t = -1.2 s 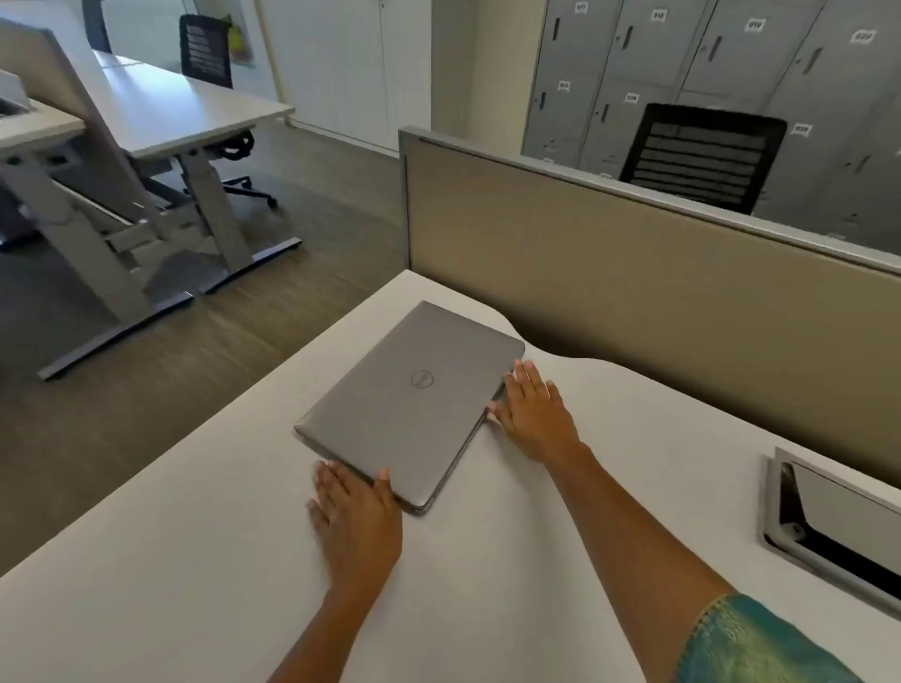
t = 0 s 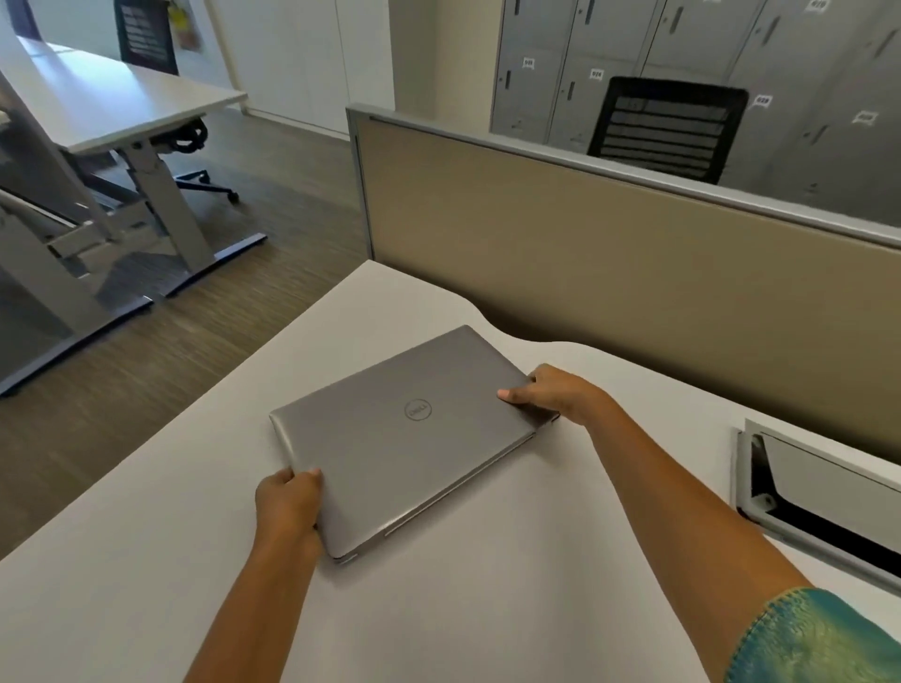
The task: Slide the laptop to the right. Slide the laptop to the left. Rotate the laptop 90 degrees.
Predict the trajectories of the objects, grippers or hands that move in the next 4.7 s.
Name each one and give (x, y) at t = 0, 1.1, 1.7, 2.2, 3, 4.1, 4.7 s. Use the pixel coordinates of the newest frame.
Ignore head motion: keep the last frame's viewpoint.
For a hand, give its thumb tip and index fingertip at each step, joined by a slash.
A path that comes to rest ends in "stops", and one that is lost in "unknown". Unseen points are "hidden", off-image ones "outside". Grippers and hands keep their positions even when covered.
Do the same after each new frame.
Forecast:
gray Dell laptop: (415, 425) outside outside outside outside outside outside
left hand: (323, 474)/(325, 469) outside outside outside outside outside outside
right hand: (494, 392)/(518, 395) outside outside outside outside outside outside

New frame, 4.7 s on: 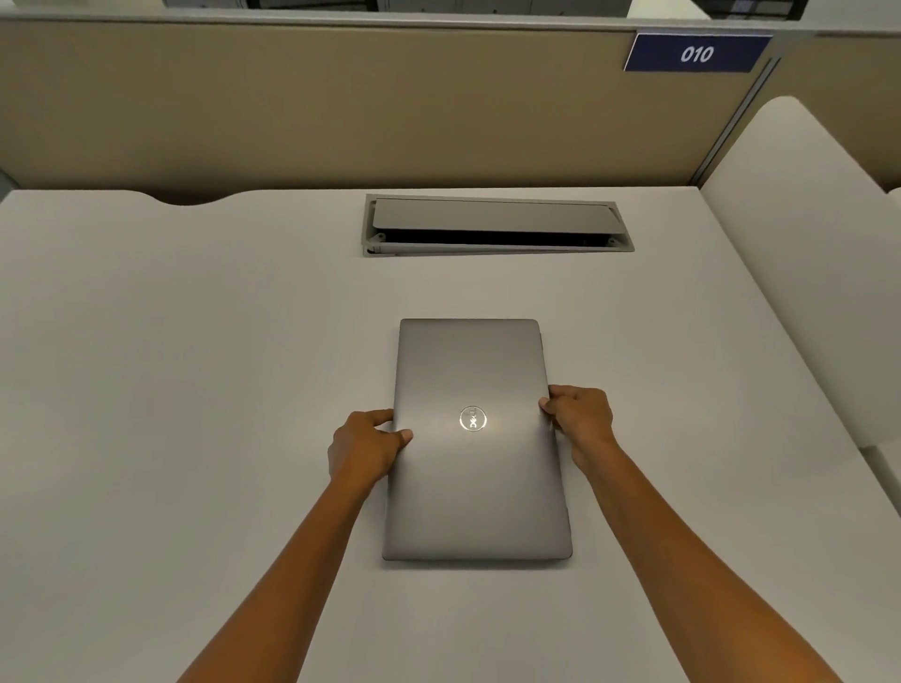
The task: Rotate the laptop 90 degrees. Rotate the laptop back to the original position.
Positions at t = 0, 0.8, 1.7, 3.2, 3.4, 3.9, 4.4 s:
gray Dell laptop: (474, 432) (477, 435) (469, 446) (489, 446) stops
left hand: (412, 427)/(387, 411) (456, 336)/(449, 306) (459, 353)/(442, 321) (384, 441)/(364, 434) (383, 445)/(365, 440) (381, 445)/(364, 439) (377, 443)/(359, 434)
right hand: (543, 403)/(550, 388) (481, 575)/(481, 573) (496, 555)/(491, 567) (597, 423)/(600, 430) (602, 423)/(604, 429) stops

